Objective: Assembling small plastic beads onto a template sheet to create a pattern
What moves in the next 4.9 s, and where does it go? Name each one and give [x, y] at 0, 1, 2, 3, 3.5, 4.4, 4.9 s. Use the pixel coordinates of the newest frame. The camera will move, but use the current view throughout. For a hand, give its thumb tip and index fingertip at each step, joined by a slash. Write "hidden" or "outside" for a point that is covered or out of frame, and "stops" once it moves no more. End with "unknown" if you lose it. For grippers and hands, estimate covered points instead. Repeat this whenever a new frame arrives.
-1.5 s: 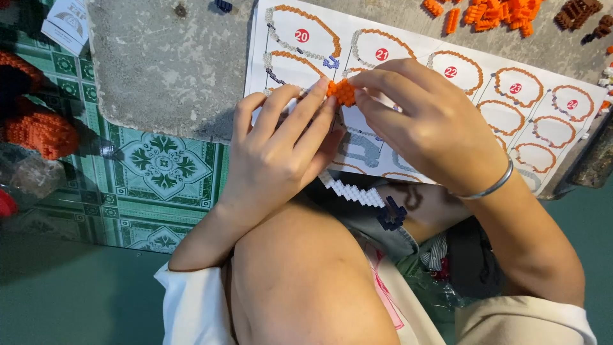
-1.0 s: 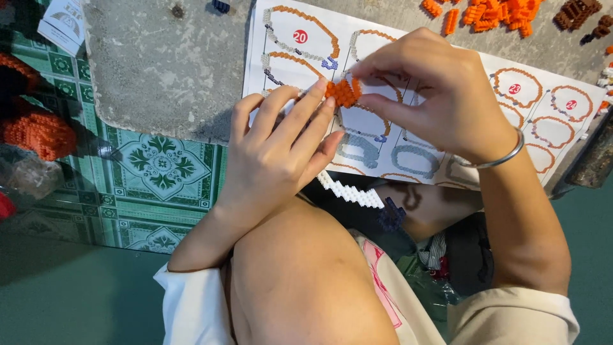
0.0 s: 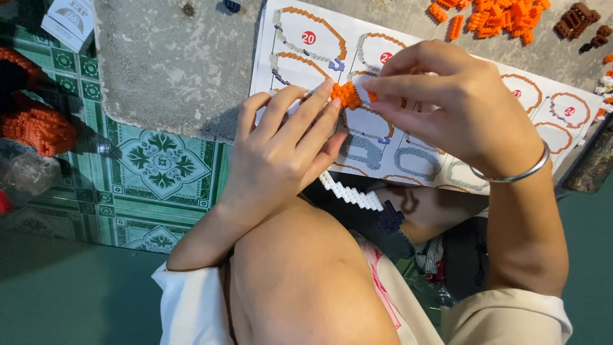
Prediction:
curved white, orange and navy bead assembly: [331, 185] [331, 183] [330, 184] [333, 186] [344, 187] [390, 144] [390, 144]
left hand: [338, 122]/[334, 106] [338, 121]/[334, 104] [332, 121]/[334, 105] [338, 125]/[339, 105] [328, 126]/[341, 102] [278, 102]/[277, 88] [276, 103]/[268, 84]
right hand: [378, 103]/[369, 86] [367, 95]/[357, 83] [367, 99]/[359, 84] [369, 106]/[367, 101] [354, 192]/[372, 190] [417, 218]/[435, 198] [386, 200]/[395, 201]

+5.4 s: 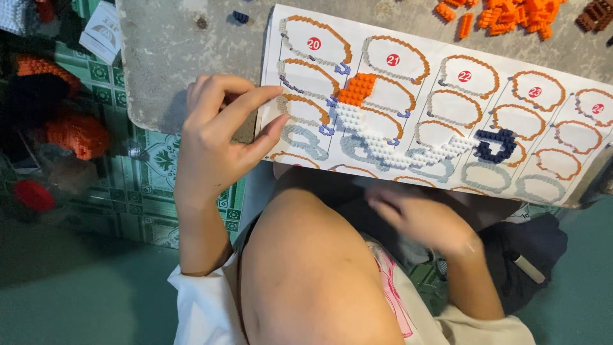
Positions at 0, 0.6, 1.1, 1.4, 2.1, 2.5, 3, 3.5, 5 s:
left hand: [285, 112]/[277, 90] [281, 105]/[290, 98] [281, 105]/[289, 100] [282, 106]/[290, 100] [281, 104]/[292, 96] [282, 103]/[290, 98] [283, 103]/[292, 97] [280, 107]/[289, 100] [283, 102]/[296, 100]
right hand: [374, 206]/[370, 200] [427, 99]/[412, 115] [403, 107]/[403, 98] [391, 100]/[375, 75] [389, 98]/[370, 75] [383, 104]/[372, 77] [383, 106]/[382, 72] [398, 291]/[355, 290] outside

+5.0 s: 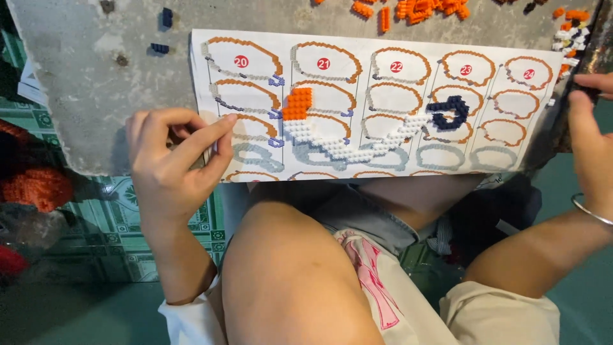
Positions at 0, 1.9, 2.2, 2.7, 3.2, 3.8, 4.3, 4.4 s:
tiny orange bead: hidden hidden hidden hidden [341, 97] [327, 95] stops
right hand: [580, 95]/[577, 82] [488, 67]/[495, 65] [335, 99]/[341, 105] [343, 97]/[344, 105] [341, 97]/[346, 92] [329, 94]/[333, 93] stops

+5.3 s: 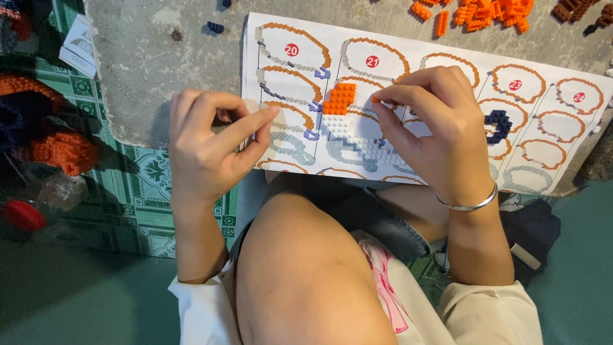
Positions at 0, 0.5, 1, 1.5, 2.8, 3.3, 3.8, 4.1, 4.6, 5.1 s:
tiny orange bead: [375, 100] [373, 95] [363, 87] [365, 87] [357, 93] [361, 88] [359, 88] [358, 87] [357, 87] hidden
right hand: [378, 98]/[381, 98] [377, 94]/[380, 94] [369, 86]/[370, 85] [370, 85]/[370, 84] [360, 96]/[362, 92] [367, 86]/[368, 85] [365, 86]/[365, 84] [364, 86]/[365, 85] [363, 85]/[365, 87] [365, 83]/[380, 108]

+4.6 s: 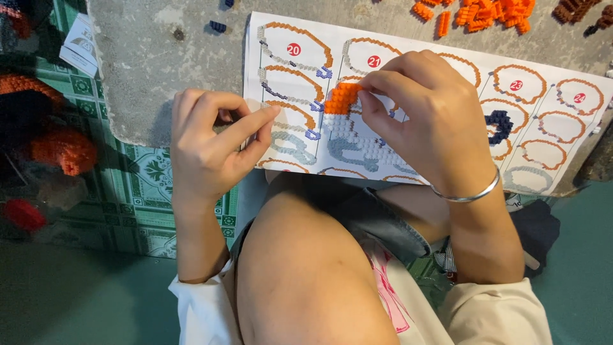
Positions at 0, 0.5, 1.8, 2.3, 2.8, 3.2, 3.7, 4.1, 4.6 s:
right hand: [365, 85]/[367, 87] [367, 83]/[381, 108] unknown

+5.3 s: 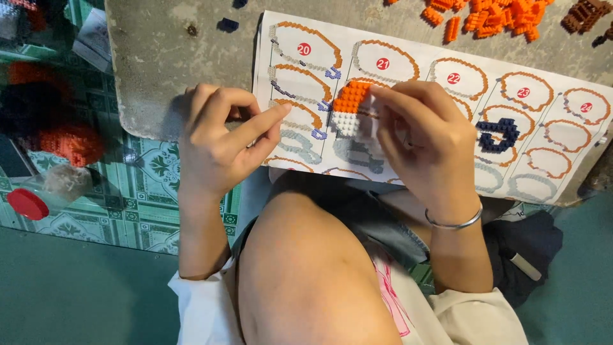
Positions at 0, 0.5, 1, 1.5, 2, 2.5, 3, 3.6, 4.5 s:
orange plastic brick: [432, 16] [432, 16] [422, 20] [370, 96] [384, 118] [381, 110] [360, 85] [356, 86] [355, 88]
right hand: [389, 109]/[375, 85] [406, 90]/[396, 73] [434, 25]/[435, 28] [387, 96]/[380, 90] [388, 119]/[384, 90] [390, 108]/[380, 105] [369, 89]/[365, 86] stops

